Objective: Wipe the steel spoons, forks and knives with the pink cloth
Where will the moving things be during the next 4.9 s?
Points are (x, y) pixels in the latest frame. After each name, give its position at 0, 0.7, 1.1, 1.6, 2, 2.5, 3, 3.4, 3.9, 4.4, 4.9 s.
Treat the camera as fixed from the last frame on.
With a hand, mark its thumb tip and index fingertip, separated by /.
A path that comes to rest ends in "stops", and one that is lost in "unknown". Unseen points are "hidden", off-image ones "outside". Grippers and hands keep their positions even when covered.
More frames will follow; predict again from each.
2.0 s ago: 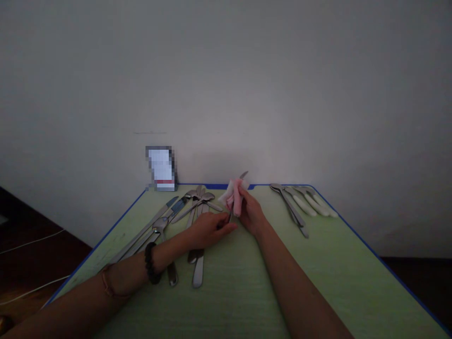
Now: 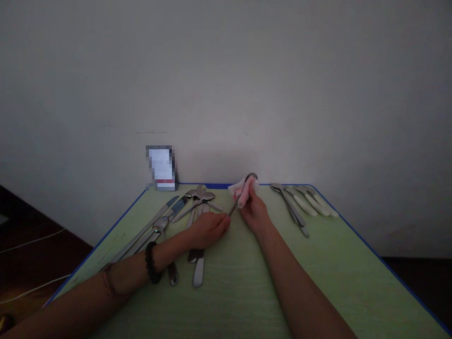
steel spoon: (237, 201) (233, 201) (234, 205) (231, 203) (233, 205) (231, 202) (230, 205) (232, 202) (221, 205) stops
left hand: (229, 219)/(221, 232) (228, 218)/(219, 228) (228, 218)/(218, 233) (229, 218)/(220, 231) (231, 223)/(220, 231) (229, 213)/(221, 223) (232, 219)/(223, 227) (228, 212)/(219, 226) (225, 207)/(218, 221) stops
right hand: (247, 180)/(243, 185) (241, 185)/(242, 187) (249, 183)/(253, 183) (238, 184)/(237, 187) (247, 182)/(247, 183) (244, 184)/(244, 184) (241, 183)/(242, 184) (245, 183)/(248, 185) (236, 186)/(239, 187) (243, 186)/(245, 184) (236, 187)/(237, 187)

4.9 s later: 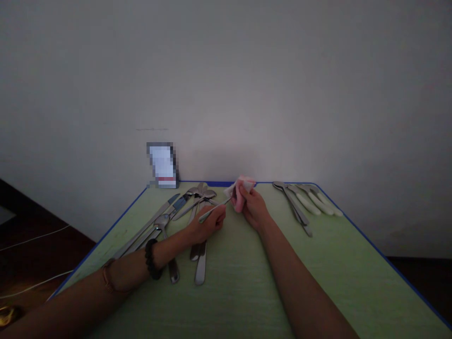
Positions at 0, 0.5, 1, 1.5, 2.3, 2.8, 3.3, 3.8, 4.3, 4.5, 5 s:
pink and white cloth: (240, 192) (239, 195) (235, 194) (243, 191) (251, 189) (243, 187) (238, 188) (240, 184) (242, 183) (237, 183) (224, 191)
steel spoon: (222, 204) (217, 207) (214, 204) (223, 193) (239, 203) (239, 197) (237, 192) (239, 186) (248, 182) (240, 185) (219, 195)
left hand: (224, 204)/(217, 221) (223, 201)/(219, 215) (220, 196)/(215, 216) (194, 181)/(215, 200) (230, 214)/(233, 226) (233, 215)/(225, 231) (233, 214)/(225, 229) (222, 196)/(216, 214) (225, 199)/(219, 216) (221, 193)/(221, 212) (209, 185)/(218, 205)
right hand: (238, 184)/(238, 184) (232, 195)/(233, 190) (230, 193)/(230, 192) (239, 184)/(242, 185) (252, 176)/(249, 181) (246, 176)/(242, 184) (237, 181)/(235, 189) (236, 181)/(236, 189) (234, 184)/(235, 180) (233, 188)/(232, 181) (225, 193)/(220, 185)

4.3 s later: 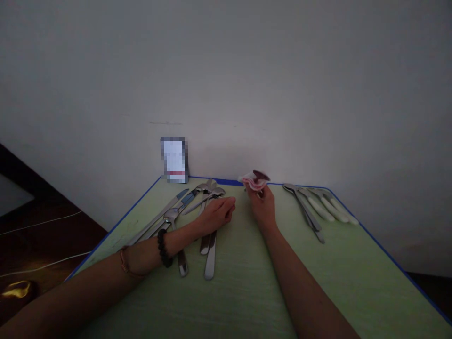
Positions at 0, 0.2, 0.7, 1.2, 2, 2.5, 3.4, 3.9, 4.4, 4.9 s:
pink and white cloth: (253, 183) (248, 183) (234, 190) (232, 191) (247, 185) (256, 185) (255, 224) (271, 227) stops
steel spoon: (260, 183) (252, 185) (229, 194) (229, 200) (236, 199) (235, 196) (240, 212) (298, 190) (302, 199) (305, 202)
left hand: (236, 198)/(229, 215) (233, 192)/(232, 211) (220, 182)/(229, 204) (228, 197)/(232, 213) (229, 206)/(234, 213) (223, 204)/(224, 214) (231, 208)/(224, 225) (255, 198)/(262, 198) (259, 207)/(263, 206) (256, 209)/(261, 204)
right hand: (246, 183)/(247, 179) (244, 187)/(244, 180) (236, 192)/(231, 184) (238, 191)/(232, 184) (251, 190)/(246, 179) (256, 188)/(252, 180) (260, 215)/(254, 205) (308, 200)/(300, 194) (314, 208)/(307, 204) (318, 212)/(308, 210)

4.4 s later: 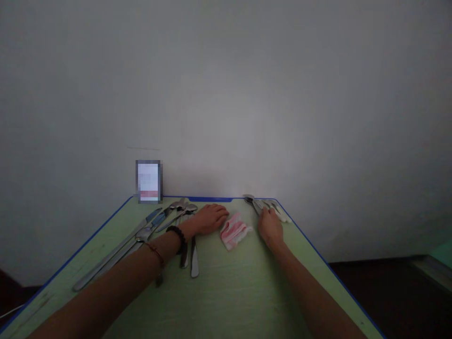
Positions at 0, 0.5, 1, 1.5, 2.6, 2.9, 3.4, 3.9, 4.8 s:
pink and white cloth: (235, 230) (235, 230) (235, 230) (227, 230) (216, 215) (215, 215) (211, 218) (206, 222) (216, 215)
steel spoon with round bowl: (159, 278) (159, 278) (159, 278) (159, 278) (159, 278) (159, 278) (154, 225) (153, 231) (204, 227)
left hand: (226, 217)/(229, 216) (224, 219)/(228, 215) (224, 219)/(228, 214) (219, 222)/(222, 220) (175, 228)/(186, 216) (167, 230)/(178, 217) (151, 227)/(144, 227) (149, 233)/(144, 239) (206, 211)/(206, 213)
right hand: (264, 213)/(261, 211) (266, 215)/(262, 216) (260, 212)/(259, 217) (241, 212)/(242, 206) (223, 212)/(229, 205) (223, 212)/(229, 205) (221, 215)/(220, 215) (215, 220)/(215, 221) (220, 211)/(222, 213)

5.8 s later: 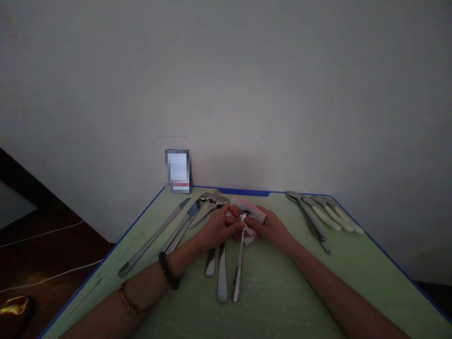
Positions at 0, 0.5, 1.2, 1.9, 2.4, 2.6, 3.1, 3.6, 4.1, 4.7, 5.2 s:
pink and white cloth: (247, 216) (252, 205) (260, 203) (258, 216) (257, 216) (257, 217) (258, 218) (256, 218) (256, 219) stops
steel spoon with round bowl: (240, 252) (241, 231) (243, 212) (246, 222) stops
left hand: (246, 225)/(236, 219) (246, 242)/(241, 229) (245, 221)/(245, 231) (246, 228)/(246, 237) (243, 230)/(242, 239) stops
right hand: (245, 218)/(245, 215) (258, 204)/(256, 203) (276, 197)/(263, 199) (259, 203)/(254, 209) (256, 210)/(255, 207) (257, 208)/(253, 206) (257, 211)/(254, 208) (256, 207)/(251, 207) (255, 207)/(250, 207) (256, 203)/(251, 211) (253, 208)/(251, 212)

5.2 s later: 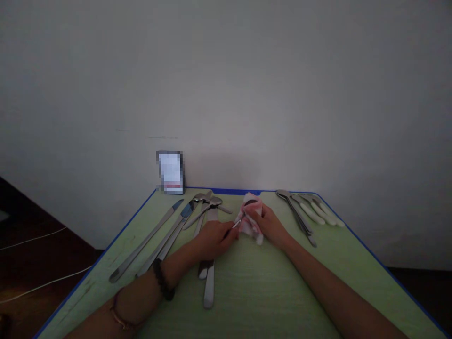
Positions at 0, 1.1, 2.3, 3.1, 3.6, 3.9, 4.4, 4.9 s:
pink and white cloth: (251, 218) (243, 212) (252, 201) (247, 207) (246, 207) (245, 206) (236, 216) (249, 202)
steel spoon with round bowl: (237, 223) (234, 220) (241, 213) (239, 215) (238, 214) (238, 213) (234, 215) (237, 209)
left hand: (236, 229)/(235, 238) (236, 224)/(235, 237) (237, 226)/(235, 236) (237, 225)/(235, 236) (235, 222)/(235, 234) (235, 220)/(235, 232) stops
right hand: (246, 206)/(244, 210) (244, 195)/(240, 209) (256, 191)/(248, 195) (259, 189)/(249, 198) unknown

